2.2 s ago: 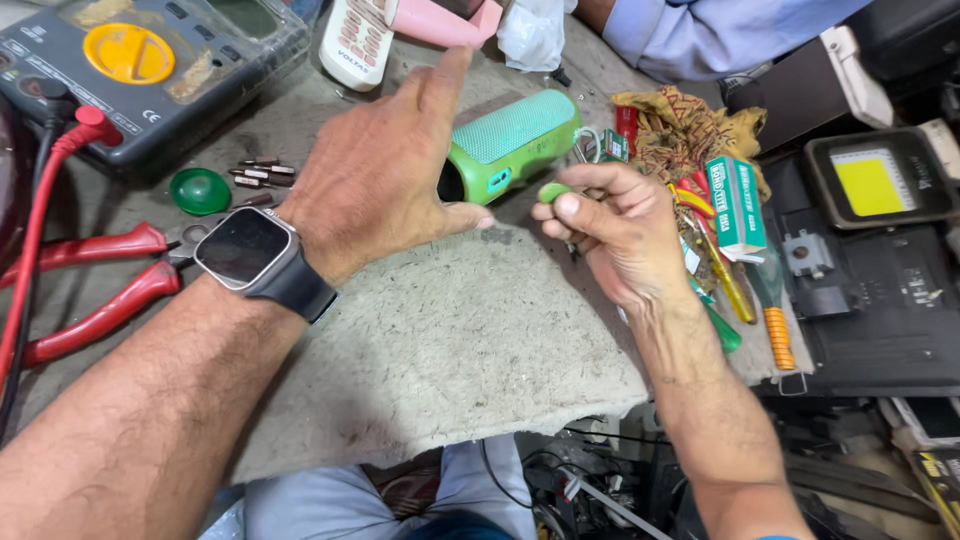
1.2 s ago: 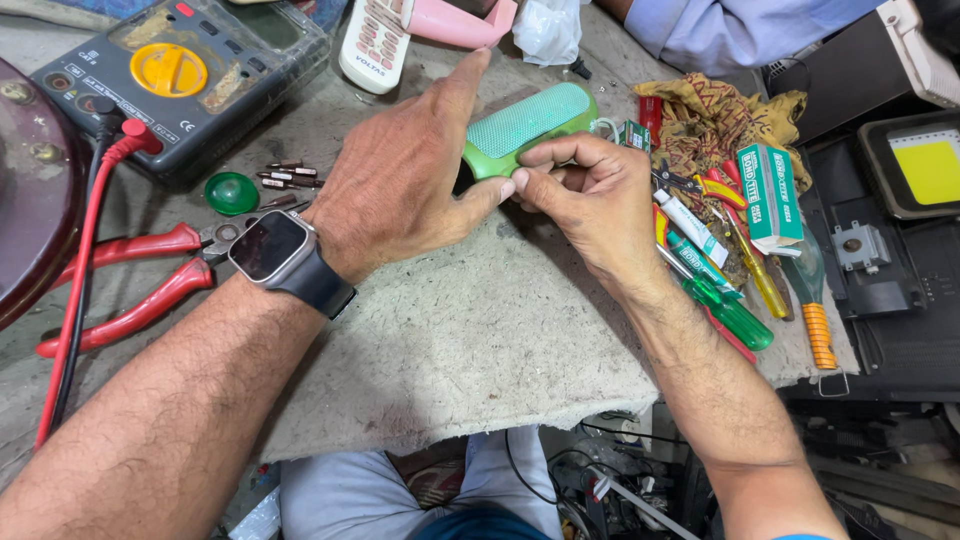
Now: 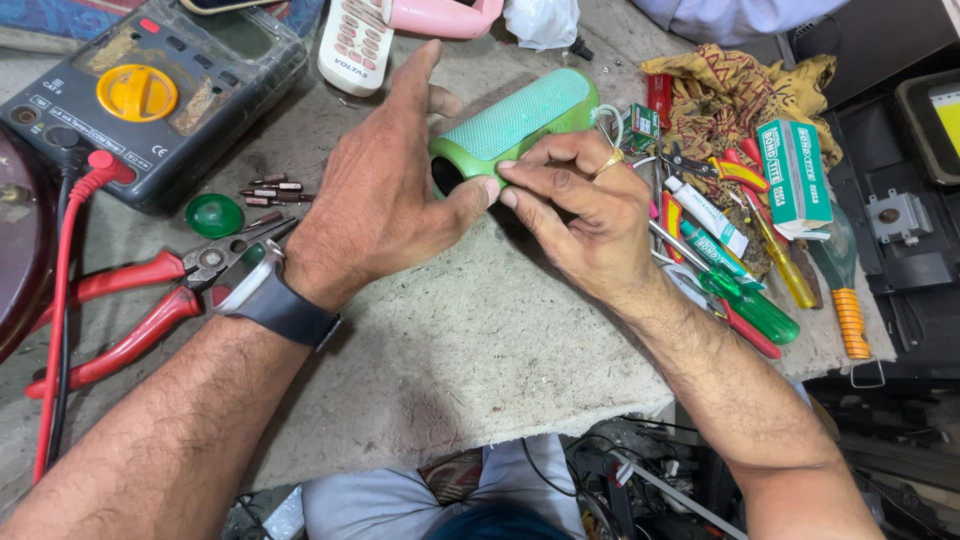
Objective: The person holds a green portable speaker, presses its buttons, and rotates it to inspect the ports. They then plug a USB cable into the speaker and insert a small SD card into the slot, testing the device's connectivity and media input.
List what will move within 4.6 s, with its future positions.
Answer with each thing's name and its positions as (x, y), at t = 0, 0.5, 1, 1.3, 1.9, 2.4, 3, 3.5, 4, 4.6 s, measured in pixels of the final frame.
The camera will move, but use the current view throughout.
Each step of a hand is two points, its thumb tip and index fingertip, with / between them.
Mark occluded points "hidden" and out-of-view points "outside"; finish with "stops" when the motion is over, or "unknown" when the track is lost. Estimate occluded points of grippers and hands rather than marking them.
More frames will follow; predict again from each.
green portable speaker: (514, 129) (511, 133) (509, 136) (521, 128) (514, 138) (515, 140) (511, 149) (512, 153) (511, 147) (510, 142)
small green port cover: (507, 168) (506, 160) (526, 172) (559, 149) (564, 158) (635, 191) (585, 258) (580, 252) (578, 245) (579, 202)
left hand: (483, 190)/(426, 39) (464, 188)/(416, 39) (461, 190)/(408, 40) (465, 184)/(437, 83) (471, 222)/(438, 146) (469, 225)/(432, 150) (459, 226)/(459, 120) (456, 228)/(454, 127) (453, 227)/(426, 146) (463, 220)/(434, 116)
right hand: (506, 195)/(507, 165) (506, 196)/(508, 162) (527, 180)/(538, 161) (571, 152)/(567, 127) (580, 163)/(572, 136) (637, 153)/(625, 140) (562, 240)/(564, 212) (588, 278)/(569, 231) (580, 255)/(584, 218) (569, 223)/(572, 188)

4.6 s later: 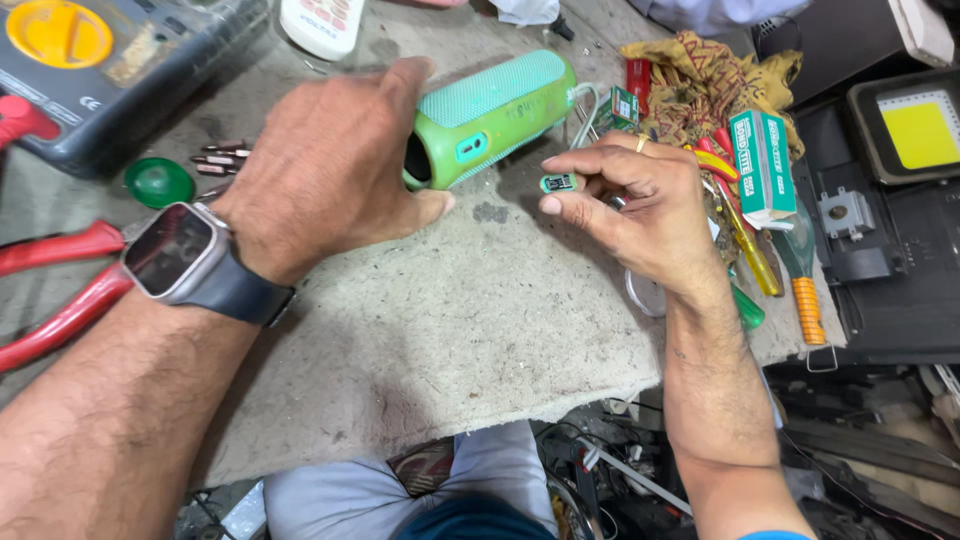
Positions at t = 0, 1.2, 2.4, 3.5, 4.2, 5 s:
green portable speaker: (489, 117) (486, 106) (468, 152) (488, 157) (487, 152) (479, 157)
small green port cover: (558, 183) (524, 138) (523, 145) (514, 151) (516, 145) (441, 136)
left hand: (437, 199)/(409, 85) (453, 189)/(420, 66) (430, 201)/(441, 80) (458, 220)/(467, 93) (457, 221)/(461, 83) (411, 193)/(417, 86)
right hand: (546, 205)/(551, 168) (511, 162)/(526, 115) (514, 168)/(540, 126) (524, 176)/(523, 150) (537, 165)/(560, 117) (482, 190)/(489, 134)

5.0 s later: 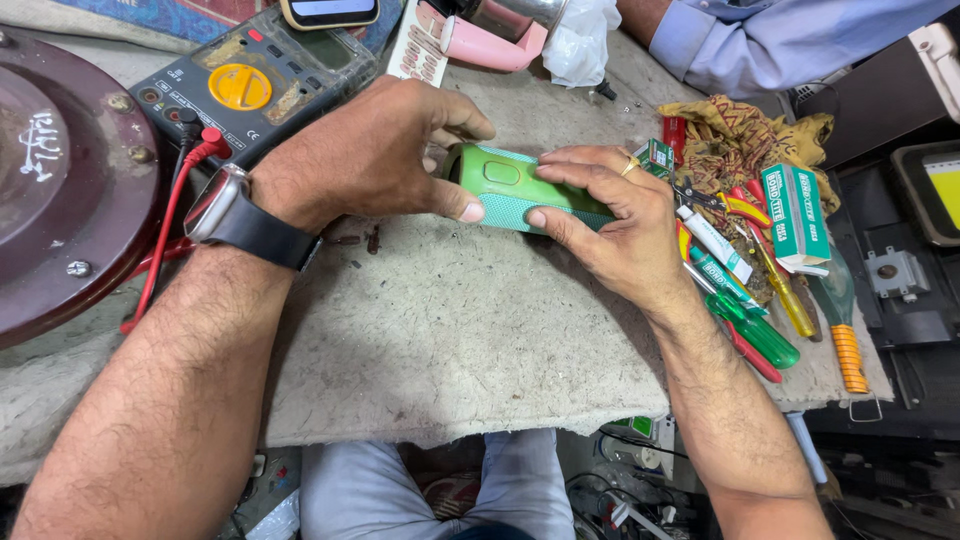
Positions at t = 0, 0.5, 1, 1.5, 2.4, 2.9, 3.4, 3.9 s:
left hand: (472, 218)/(484, 132) (480, 191)/(492, 150) (480, 181)/(494, 151) (489, 176)/(493, 153) (495, 174)/(499, 155) (490, 173)/(492, 152) (488, 184)/(489, 161) (480, 195)/(487, 158)
right hand: (532, 219)/(541, 172) (528, 224)/(531, 176) (526, 226)/(521, 183) unknown

